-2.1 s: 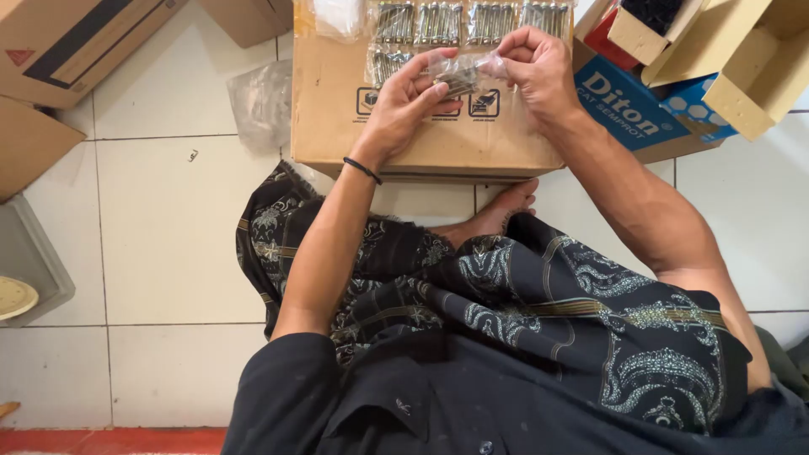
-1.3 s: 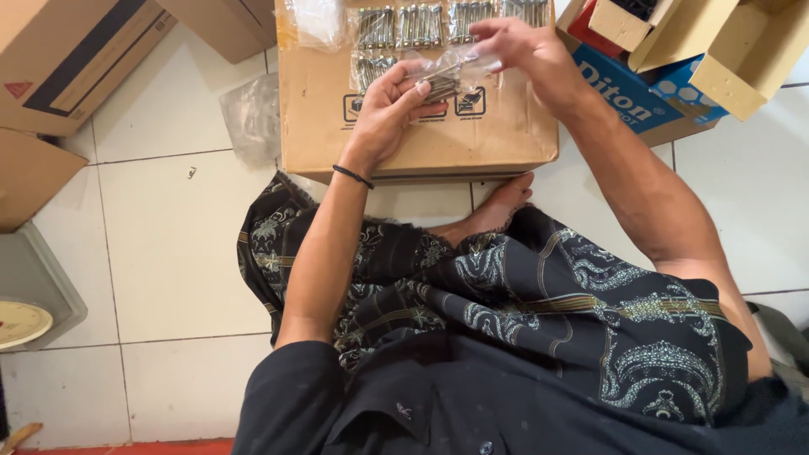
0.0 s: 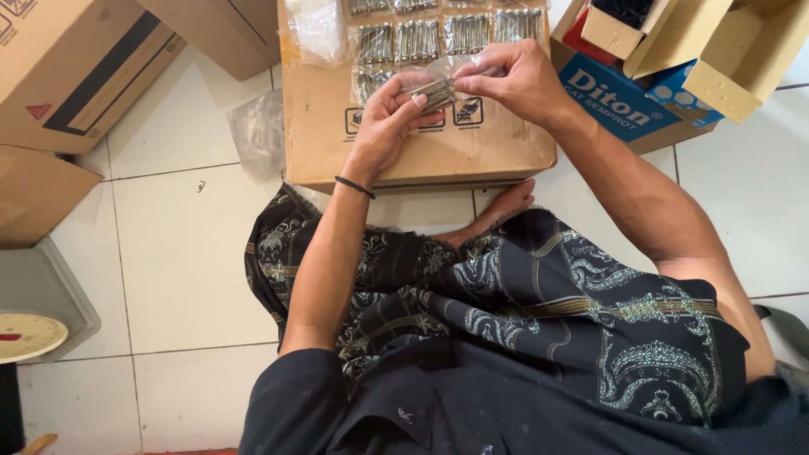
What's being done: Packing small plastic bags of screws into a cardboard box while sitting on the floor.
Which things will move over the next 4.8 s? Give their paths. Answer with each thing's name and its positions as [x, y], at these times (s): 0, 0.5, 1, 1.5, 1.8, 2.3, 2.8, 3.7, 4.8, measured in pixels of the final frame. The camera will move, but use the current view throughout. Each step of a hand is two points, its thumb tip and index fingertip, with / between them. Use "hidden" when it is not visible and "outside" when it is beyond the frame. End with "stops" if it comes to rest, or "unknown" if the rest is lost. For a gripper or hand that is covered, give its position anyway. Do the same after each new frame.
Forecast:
clear plastic bag of screws: [437, 88] [433, 87] [431, 84] [412, 80] [416, 83] [418, 62] [424, 81] stops
long metal screw: hidden hidden hidden hidden hidden hidden outside [495, 32] [442, 49]
left hand: [425, 100]/[429, 81] [419, 91]/[427, 86] [409, 84]/[418, 77] [386, 83]/[398, 75] [389, 87]/[405, 78] [396, 76]/[411, 70] [402, 82]/[416, 76] [386, 72]/[414, 72] [388, 75]/[415, 68]
right hand: [456, 83]/[456, 76] [463, 70]/[468, 86] [504, 34]/[497, 36] unknown

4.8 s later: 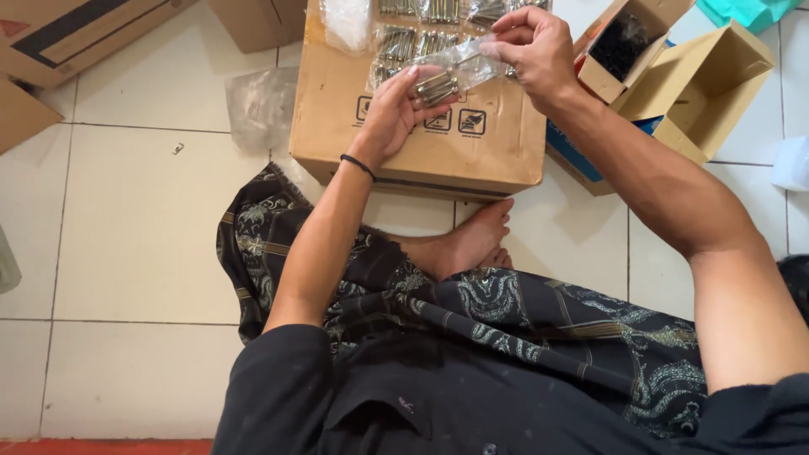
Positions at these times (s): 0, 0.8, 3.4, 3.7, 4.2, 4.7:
clear plastic bag of screws: [442, 82] [439, 83] [451, 98] [452, 96] [452, 100] [446, 96]
long metal screw: hidden hidden hidden [758, 35] [550, 50] [481, 63]
left hand: [416, 71]/[440, 71] [416, 74]/[437, 72] [445, 97]/[439, 93] [441, 88]/[446, 82] [436, 91]/[452, 86] [424, 78]/[447, 83]
right hand: [479, 43]/[494, 29] [445, 65]/[454, 49] unknown

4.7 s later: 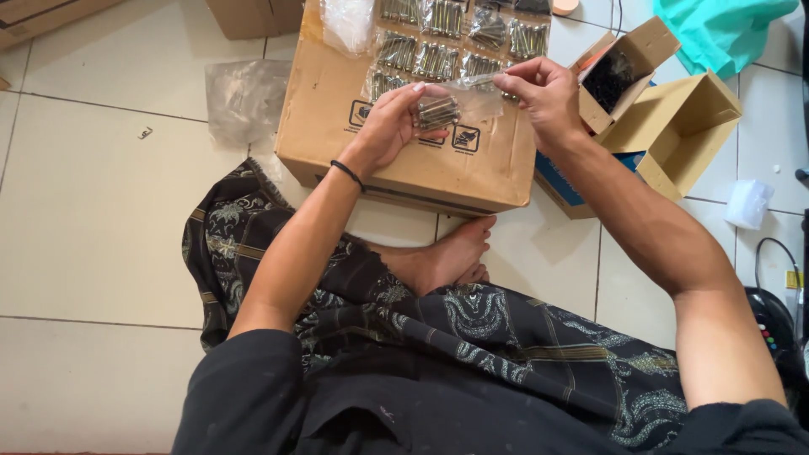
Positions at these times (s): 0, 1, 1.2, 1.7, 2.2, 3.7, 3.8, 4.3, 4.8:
left hand: [423, 88]/[445, 95] [437, 103]/[446, 95] [434, 100]/[445, 90] [440, 113]/[445, 88] [446, 122]/[449, 88] [443, 119]/[444, 104] [439, 116]/[439, 100] [432, 116]/[431, 90] [432, 116]/[433, 91]
right hand: [496, 79]/[507, 74] [453, 87]/[463, 93] [461, 91]/[456, 88] [464, 95]/[457, 88] [458, 97]/[456, 92] [556, 81]/[550, 86] [605, 63]/[600, 71] [695, 133]/[690, 131] [650, 177]/[655, 172]

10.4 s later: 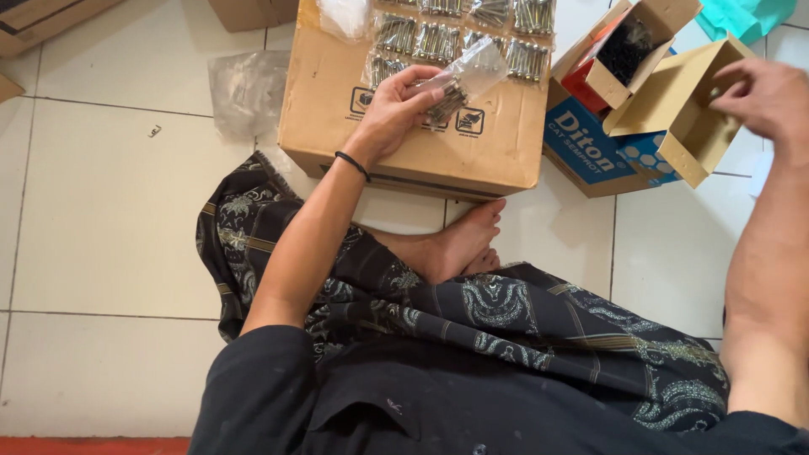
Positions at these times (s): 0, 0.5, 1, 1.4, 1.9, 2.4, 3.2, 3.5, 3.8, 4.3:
clear plastic bag of screws: [453, 91] [456, 97] [453, 95] [452, 102] [454, 109] [456, 110] [451, 111] [451, 111] [447, 112] [445, 119]
long metal screw: hidden hidden [504, 46] [529, 34] [493, 82] [485, 100] [484, 101] hidden hidden hidden
left hand: [443, 98]/[444, 76] [445, 103]/[448, 85] [443, 100]/[441, 91] [445, 101]/[443, 93] [451, 109]/[456, 96] [451, 105]/[458, 91] [446, 94]/[459, 91] [442, 86]/[460, 89] [441, 85]/[458, 98] [445, 92]/[462, 96]
right hand: [715, 105]/[713, 83] [569, 57]/[581, 42] [510, 35]/[526, 26] [506, 42]/[501, 15] [492, 80]/[499, 68] [491, 91]/[496, 73] [495, 95]/[494, 95] [495, 74]/[498, 72] [476, 77]/[478, 71] [467, 84]/[466, 77]

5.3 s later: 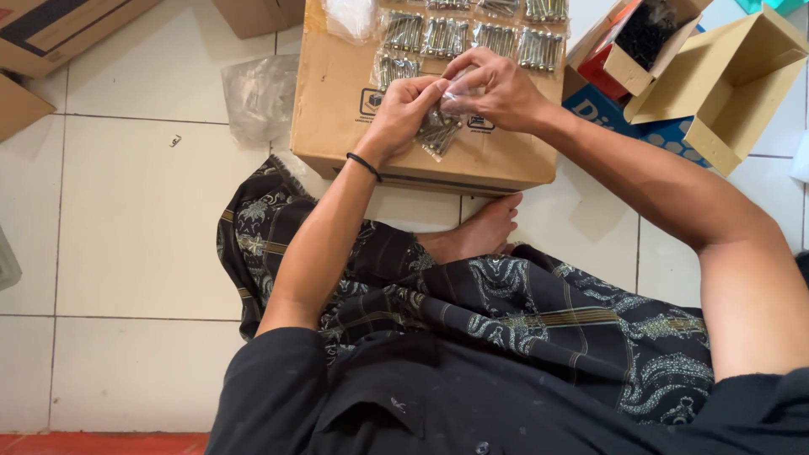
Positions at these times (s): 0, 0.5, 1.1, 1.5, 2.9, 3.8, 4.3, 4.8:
clear plastic bag of screws: [439, 125] [438, 122] [434, 132] [468, 102] [463, 94] [469, 90] stops
left hand: [447, 84]/[460, 101] [440, 78]/[456, 87] [440, 77]/[448, 67] [467, 129]/[468, 91] [459, 108]/[458, 97] [468, 106]/[456, 102] [463, 106]/[453, 94] [463, 108]/[457, 88]
right hand: [443, 107]/[442, 98] [452, 103]/[446, 89] [459, 107]/[452, 113] [482, 81]/[485, 80] [471, 113]/[462, 91] [468, 107]/[465, 95] [463, 104]/[464, 88] [463, 102]/[466, 82]

